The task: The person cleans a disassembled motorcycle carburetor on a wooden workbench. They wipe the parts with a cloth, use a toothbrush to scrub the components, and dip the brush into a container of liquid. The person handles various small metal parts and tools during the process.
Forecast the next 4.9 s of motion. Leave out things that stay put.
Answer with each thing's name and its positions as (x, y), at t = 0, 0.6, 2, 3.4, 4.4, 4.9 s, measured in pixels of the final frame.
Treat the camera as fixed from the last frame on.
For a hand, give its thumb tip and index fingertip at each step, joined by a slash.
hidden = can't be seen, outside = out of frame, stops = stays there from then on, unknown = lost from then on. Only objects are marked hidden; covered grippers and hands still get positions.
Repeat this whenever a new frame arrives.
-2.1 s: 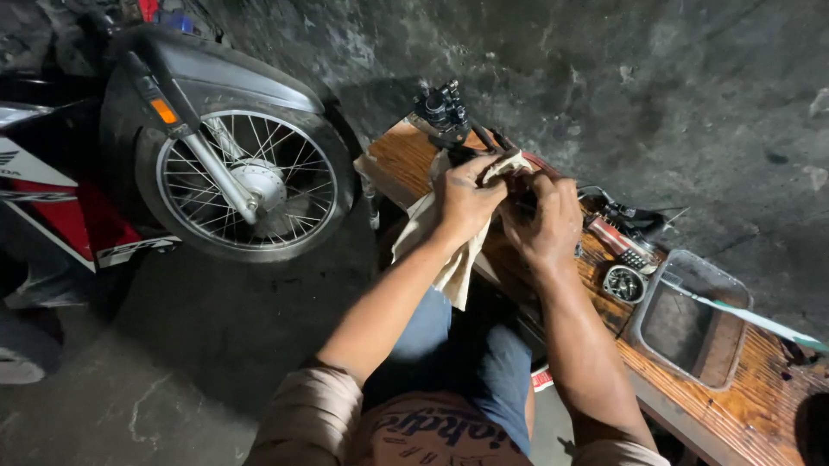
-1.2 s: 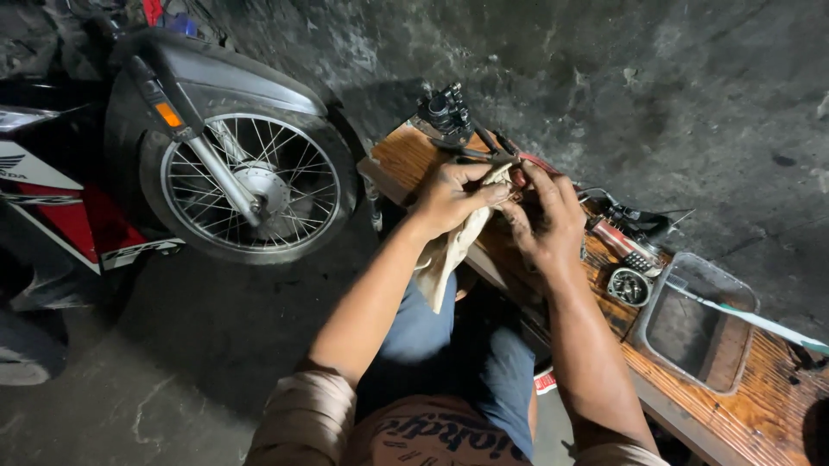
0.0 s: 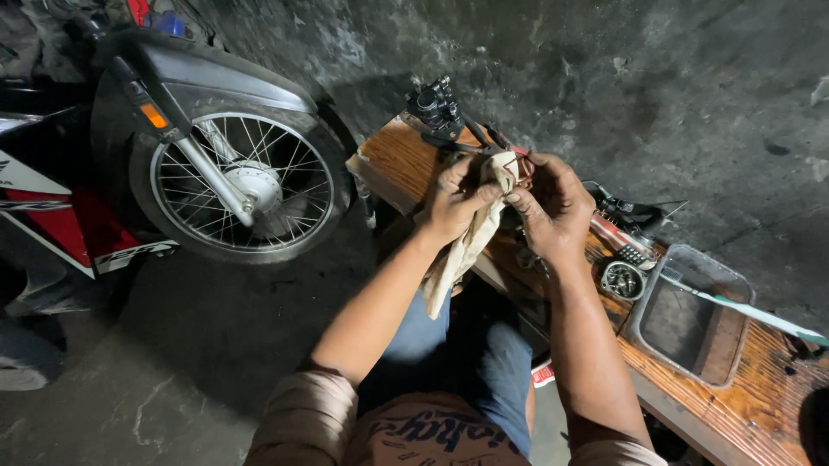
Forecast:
cream cloth rag: (473, 233) (477, 224) (475, 239) (461, 255) (460, 257) (472, 234)
orange-brown carburetor float: (519, 171) (515, 173) (520, 177) (511, 190) (508, 186) (507, 180)
left hand: (513, 185)/(505, 182) (467, 162)/(467, 172) (505, 183)/(504, 151) (485, 178)/(497, 162) (490, 189)/(500, 159) (465, 169)/(472, 139)
right hand: (508, 191)/(536, 154) (509, 186)/(531, 152) (500, 198)/(537, 164) (495, 204)/(518, 178) (492, 211)/(504, 183) (502, 190)/(530, 165)

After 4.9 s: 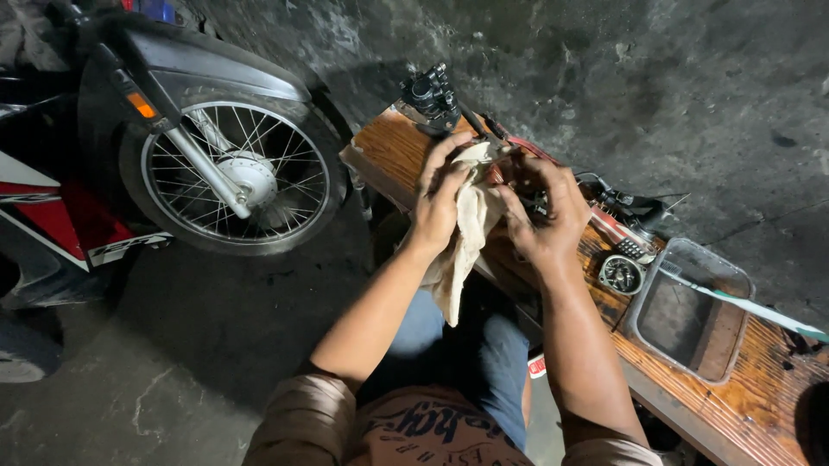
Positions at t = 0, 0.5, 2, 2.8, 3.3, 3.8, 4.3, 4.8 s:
cream cloth rag: (466, 230) (461, 252) (472, 229) (471, 239) (483, 244) (482, 244) (479, 240) (475, 254)
orange-brown carburetor float: (503, 175) (512, 165) (468, 166) (485, 195) (486, 189) (485, 192) hidden hidden
left hand: (459, 163)/(467, 131) (499, 178)/(505, 132) (448, 181)/(454, 154) (496, 214)/(496, 190) (491, 212)/(492, 193) (477, 213)/(497, 194) (470, 201)/(486, 191) (490, 220)/(487, 192)
right hand: (497, 185)/(526, 159) (510, 184)/(545, 155) (548, 172)/(552, 162) (498, 189)/(509, 176) (522, 176)/(530, 167) (506, 181)/(514, 173) (501, 192)/(512, 172) (503, 198)/(508, 191)

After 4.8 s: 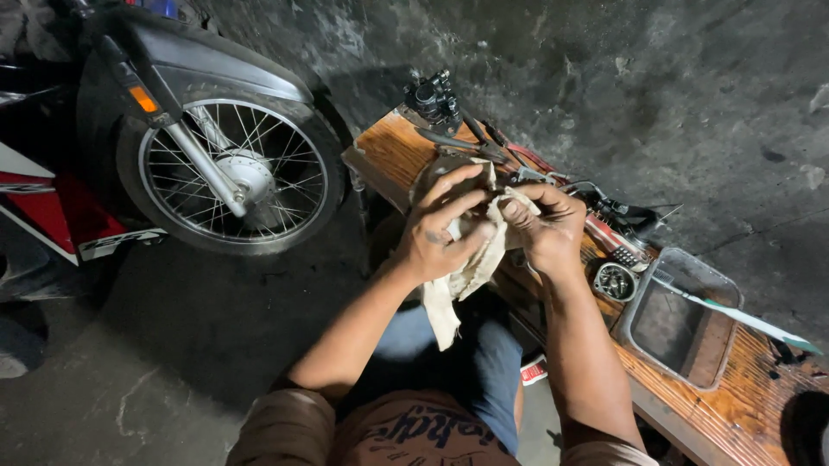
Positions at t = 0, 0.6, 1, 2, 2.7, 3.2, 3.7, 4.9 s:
cream cloth rag: (475, 256) (473, 254) (468, 262) (469, 259) (460, 262) (469, 259) (458, 262) (459, 260)
orange-brown carburetor float: hidden (476, 200) (494, 208) (479, 180) (493, 190) (479, 184) (473, 186) (473, 197)
left hand: (492, 223)/(489, 195) (487, 211)/(479, 182) (499, 226)/(491, 203) (480, 209)/(471, 166) (498, 216)/(487, 164) (485, 207)/(469, 161) (480, 209)/(466, 155) (483, 219)/(461, 168)
right hand: (504, 202)/(508, 196) (498, 195)/(509, 174) (508, 181)/(515, 178) (513, 205)/(505, 180) (499, 211)/(494, 195) (505, 201)/(516, 194) (490, 202)/(491, 177) (498, 196)/(506, 183)

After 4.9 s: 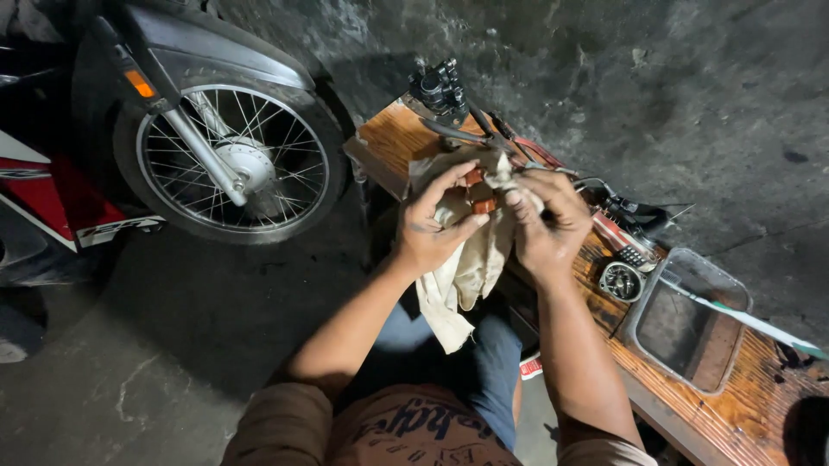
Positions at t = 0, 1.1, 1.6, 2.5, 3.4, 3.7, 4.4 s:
orange-brown carburetor float: (479, 192) (477, 175) (486, 195) (492, 206) (490, 202) (495, 204) (486, 197)
left hand: (489, 215)/(468, 161) (470, 199)/(470, 161) (485, 208)/(478, 177) (486, 215)/(488, 187) (490, 213)/(487, 181) (494, 218)/(490, 183) (494, 215)/(476, 173)
right hand: (506, 191)/(514, 178) (485, 199)/(495, 183) (506, 182)/(509, 177) (506, 193)/(517, 181) (508, 183)/(511, 179) (503, 189)/(511, 180) (505, 185)/(506, 174)

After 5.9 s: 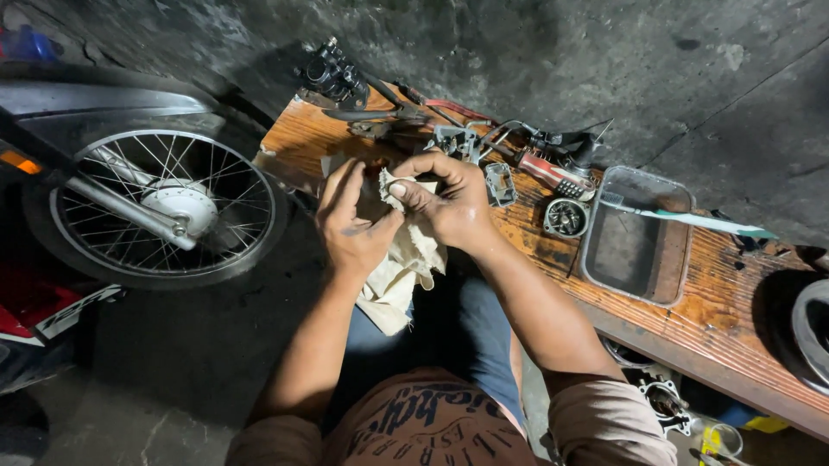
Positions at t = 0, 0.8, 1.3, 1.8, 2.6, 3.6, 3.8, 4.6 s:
cream cloth rag: (399, 256) (398, 258) (398, 257) (399, 255) (402, 254) (344, 181) (330, 139) (326, 149)
orange-brown carburetor float: (376, 175) (375, 176) (374, 179) (369, 186) (362, 184) (302, 93) (304, 56) (434, 154)
left hand: (395, 201)/(364, 165) (399, 205)/(363, 153) (392, 198)/(361, 150) (380, 206)/(369, 168) (361, 202)/(362, 162) (316, 111)/(268, 66) (306, 71)/(278, 29) (447, 178)/(429, 119)
right hand: (391, 187)/(395, 173) (392, 187)/(400, 169) (397, 182)/(405, 161) (406, 170)/(414, 155) (412, 166)/(413, 155) (377, 192)/(379, 150) (366, 203)/(363, 166) (481, 134)/(481, 112)

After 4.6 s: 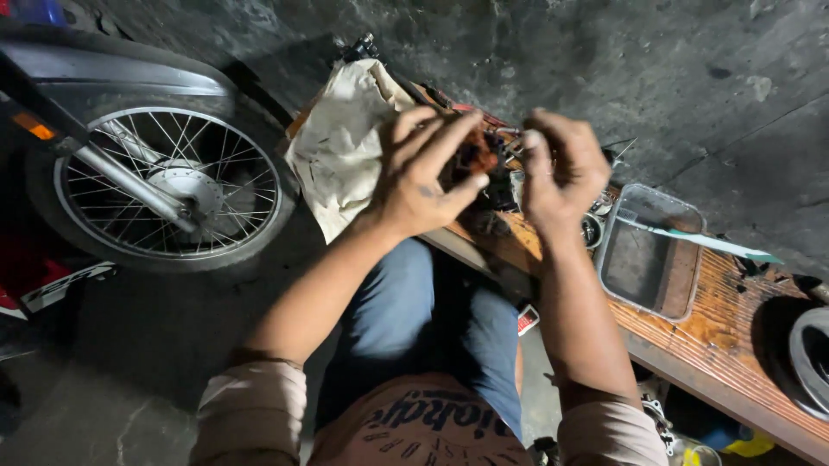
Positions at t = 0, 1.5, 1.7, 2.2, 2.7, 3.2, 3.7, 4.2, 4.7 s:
orange-brown carburetor float: (479, 151) hidden hidden hidden hidden hidden hidden hidden (563, 167)
green and white toothbrush: (700, 239) (700, 239) (700, 239) (720, 225) (741, 229) (720, 239) (705, 234) (697, 242) (697, 242)
left hand: (487, 177)/(481, 117) (541, 219)/(545, 169) (547, 216)/(558, 171) (552, 198)/(562, 191) (552, 215)/(554, 190) (533, 207)/(546, 194) (544, 213)/(550, 178) (611, 232)/(628, 223) (615, 232)/(623, 230)
right hand: (529, 136)/(531, 116) (718, 199)/(715, 186) (682, 233)/(701, 216) (698, 237)/(689, 223) (716, 235)/(720, 230) (701, 243)/(697, 231) (686, 243)/(693, 222) (782, 222)/(801, 205) (822, 231)/outside

